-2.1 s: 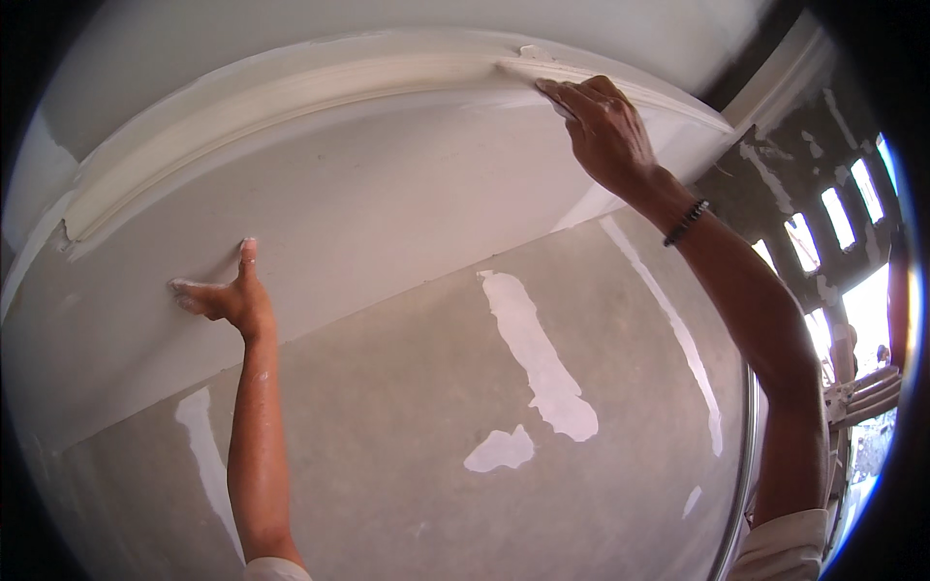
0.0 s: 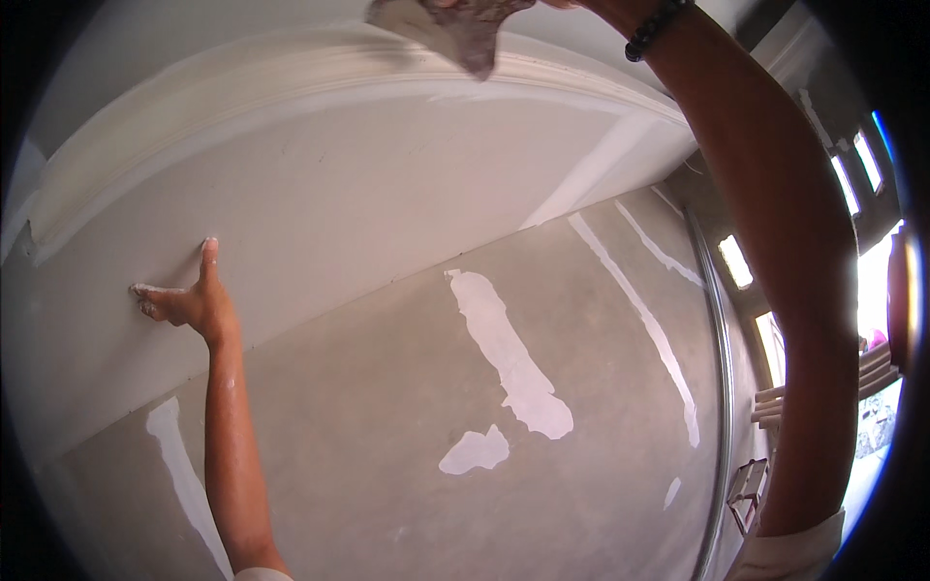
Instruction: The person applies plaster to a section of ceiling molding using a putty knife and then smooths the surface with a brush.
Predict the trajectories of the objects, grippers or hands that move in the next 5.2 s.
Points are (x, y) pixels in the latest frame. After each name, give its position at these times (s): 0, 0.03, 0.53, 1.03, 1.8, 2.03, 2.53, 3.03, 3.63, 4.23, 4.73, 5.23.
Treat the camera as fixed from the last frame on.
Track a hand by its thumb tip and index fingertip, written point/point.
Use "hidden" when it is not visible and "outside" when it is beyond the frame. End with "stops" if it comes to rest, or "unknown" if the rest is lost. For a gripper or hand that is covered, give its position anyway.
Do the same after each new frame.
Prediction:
flat plaster-covered putty scraper: (448, 26) (435, 32) (518, 33) (175, 47) (230, 61) (306, 5) (221, 32) (197, 6) outside (97, 84) (114, 93) (157, 58)
left hand: (212, 241)/(137, 292) (210, 246)/(135, 296) (222, 243)/(142, 294) (236, 230)/(154, 281) (230, 237)/(148, 289) (227, 238)/(145, 287) (220, 240)/(143, 293) (226, 240)/(145, 289) (243, 227)/(156, 275) (233, 235)/(152, 284) stops
right hand: (514, 21)/(516, 16) (518, 21)/(519, 15) (512, 28)/(505, 16) (152, 38)/(169, 23) (282, 41)/(252, 44) (339, 0)/(302, 0) (201, 29)/(214, 21) (198, 4)/outside outside (81, 75)/(99, 49) (137, 55)/(129, 69) (133, 51)/(142, 36)

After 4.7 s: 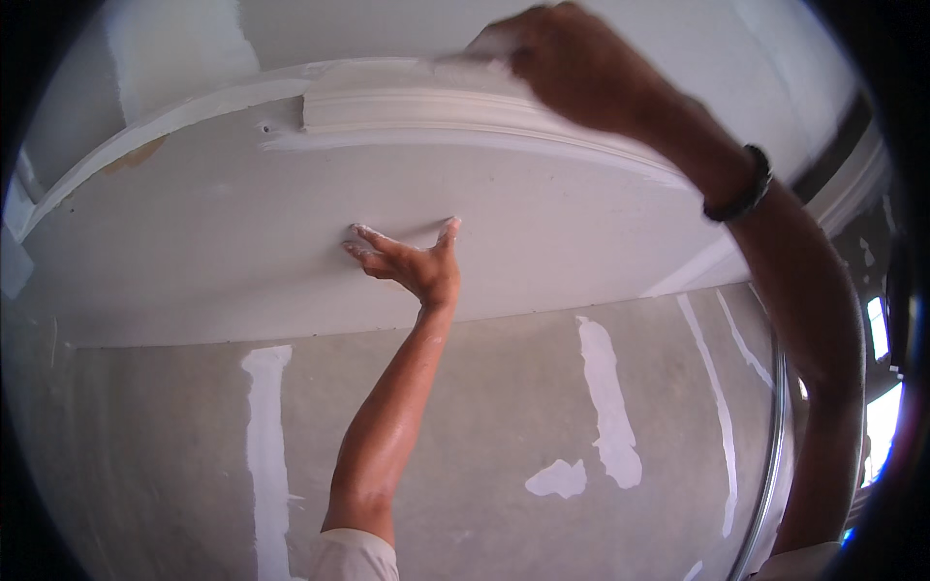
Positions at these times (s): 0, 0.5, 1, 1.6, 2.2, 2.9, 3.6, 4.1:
flat plaster-covered putty scraper: (472, 62) (469, 50) (388, 8) (358, 34) (405, 54) (356, 37) (418, 47) (455, 57)
right hand: (518, 53)/(488, 52) (455, 30)/(449, 20) outside (387, 29)/(359, 37) (427, 45)/(406, 51) (402, 24)/(389, 40) outside/(337, 3) (479, 51)/(462, 56)

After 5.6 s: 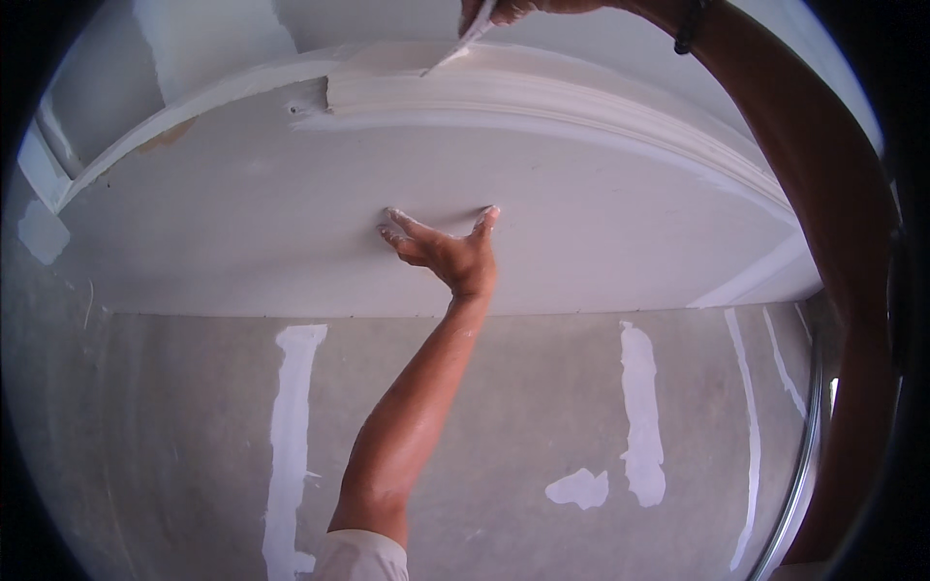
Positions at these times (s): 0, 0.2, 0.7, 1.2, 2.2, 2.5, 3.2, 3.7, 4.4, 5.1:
flat plaster-covered putty scraper: (468, 35) (514, 47) (675, 116) (397, 32) (648, 49) (627, 117) (613, 65) (633, 91) (676, 100) (625, 103)
right hand: (497, 23)/(469, 27) (546, 40)/(517, 42) (701, 109)/(683, 104) (427, 0)/(392, 12) (672, 61)/(671, 69) (666, 136)/(636, 121) (591, 43)/(597, 47) (661, 100)/(637, 77) (644, 65)/(656, 68) (661, 120)/(636, 95)

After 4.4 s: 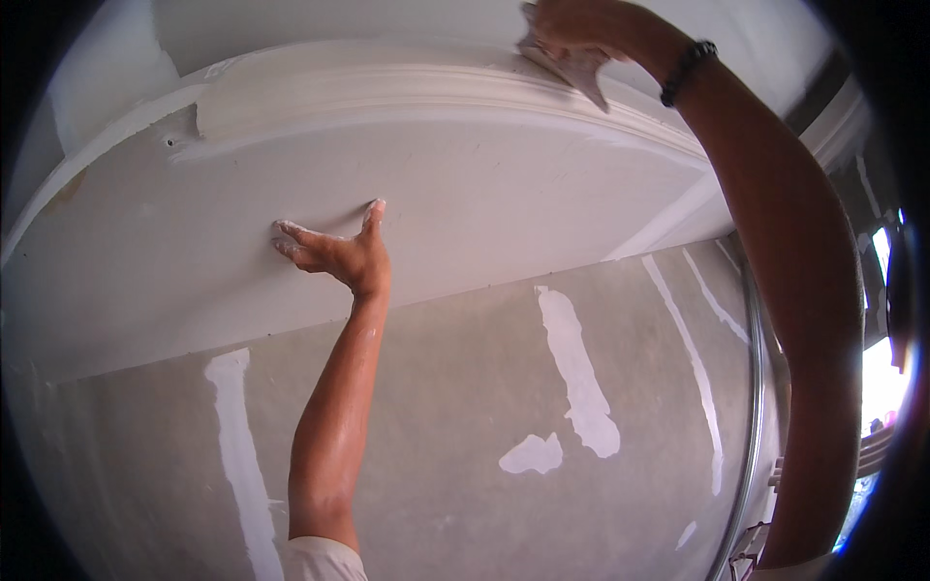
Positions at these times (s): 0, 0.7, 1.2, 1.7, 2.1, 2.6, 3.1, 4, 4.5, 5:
flat plaster-covered putty scraper: (568, 64) (508, 73) (613, 79) (496, 8) (569, 93) (601, 71) (561, 29) (663, 109) (590, 78) (656, 113)
left hand: (378, 207)/(278, 229) (386, 203)/(283, 227) (386, 202)/(284, 224) (383, 202)/(282, 230) (380, 203)/(279, 226) (377, 203)/(276, 227) (372, 204)/(273, 229) (365, 202)/(266, 229) stops
right hand: (532, 33)/(546, 34) (549, 85)/(521, 63) (581, 40)/(582, 37) outside/(529, 13) (602, 108)/(568, 89) (576, 36)/(567, 30) (603, 13)/outside (641, 66)/(634, 66) (651, 70)/(632, 63) (678, 129)/(663, 108)

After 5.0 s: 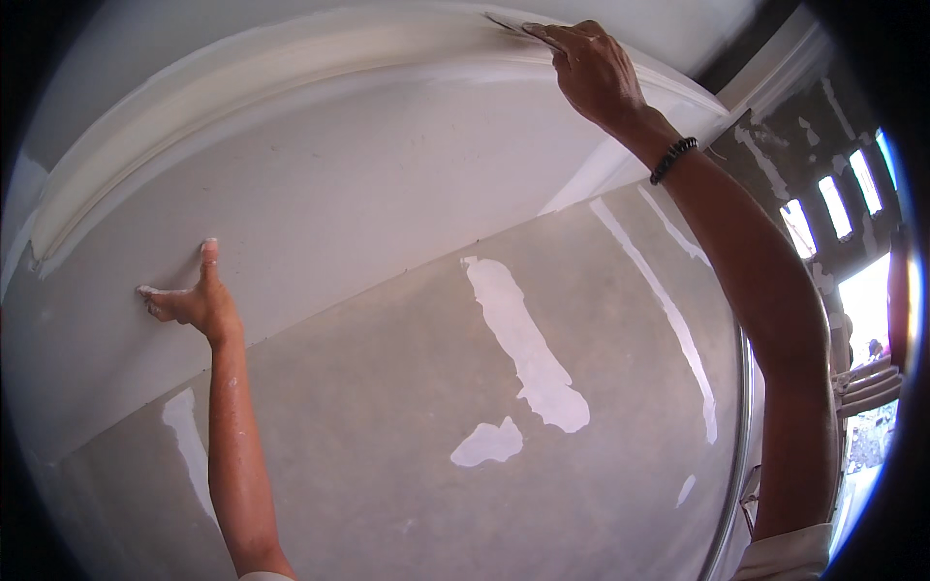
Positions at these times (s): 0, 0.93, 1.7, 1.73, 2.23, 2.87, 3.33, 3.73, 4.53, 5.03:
flat plaster-covered putty scraper: (523, 32) (446, 32) (527, 20) (517, 16) (623, 28) (601, 28) (464, 15) (443, 1) (596, 25) outside
left hand: (211, 241)/(144, 295) (209, 243)/(143, 299) (207, 248)/(143, 300) (209, 245)/(143, 297) (207, 244)/(142, 296) (207, 247)/(141, 299) (211, 244)/(145, 295) (210, 246)/(142, 296) (216, 242)/(147, 294) (230, 238)/(155, 288)
right hand: (559, 45)/(532, 23) (467, 14)/(466, 3) outside outside (619, 9)/(626, 14) (598, 1)/outside (477, 2)/(475, 9) outside (599, 29)/(593, 36) (281, 23)/outside

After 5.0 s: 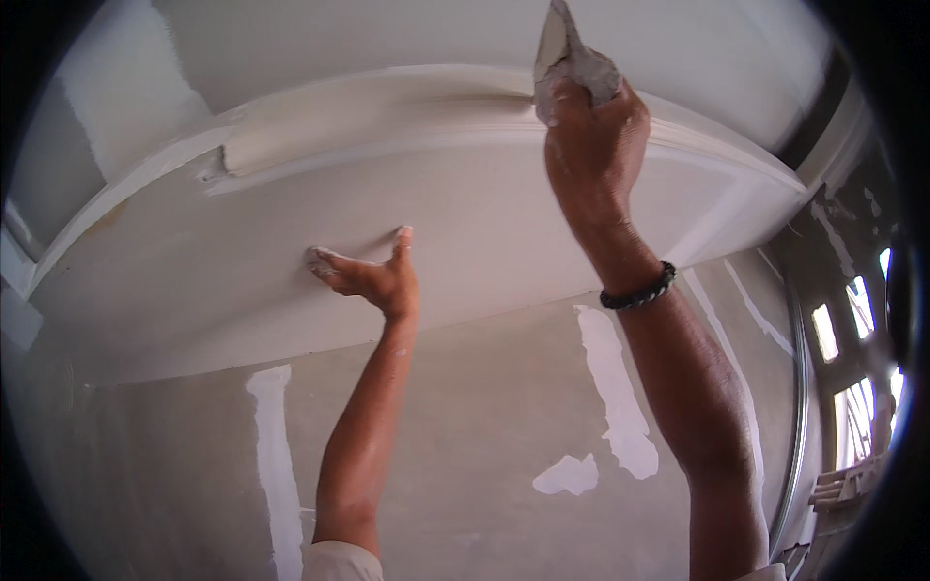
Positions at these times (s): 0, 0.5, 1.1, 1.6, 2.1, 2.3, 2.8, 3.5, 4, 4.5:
flat plaster-covered putty scraper: (568, 65) (250, 90) (534, 35) (521, 75) (634, 68) (599, 74) (488, 35) (590, 78) (570, 69) (565, 27)
left hand: (407, 231)/(314, 254) (408, 237)/(327, 237) (407, 231)/(311, 256) (408, 230)/(314, 254) (408, 232)/(315, 255) (408, 229)/(316, 255) (404, 233)/(311, 256) (401, 234)/(308, 257) (405, 231)/(312, 258) (396, 239)/(303, 260)
right hand: (570, 85)/(566, 63) (271, 125)/(270, 89) (549, 34)/(533, 31) (567, 77)/(530, 66) (646, 63)/(640, 56) (593, 57)/(587, 53) (514, 22)/(505, 17) (613, 72)/(589, 69) (572, 53)/(571, 50) (568, 17)/(567, 6)

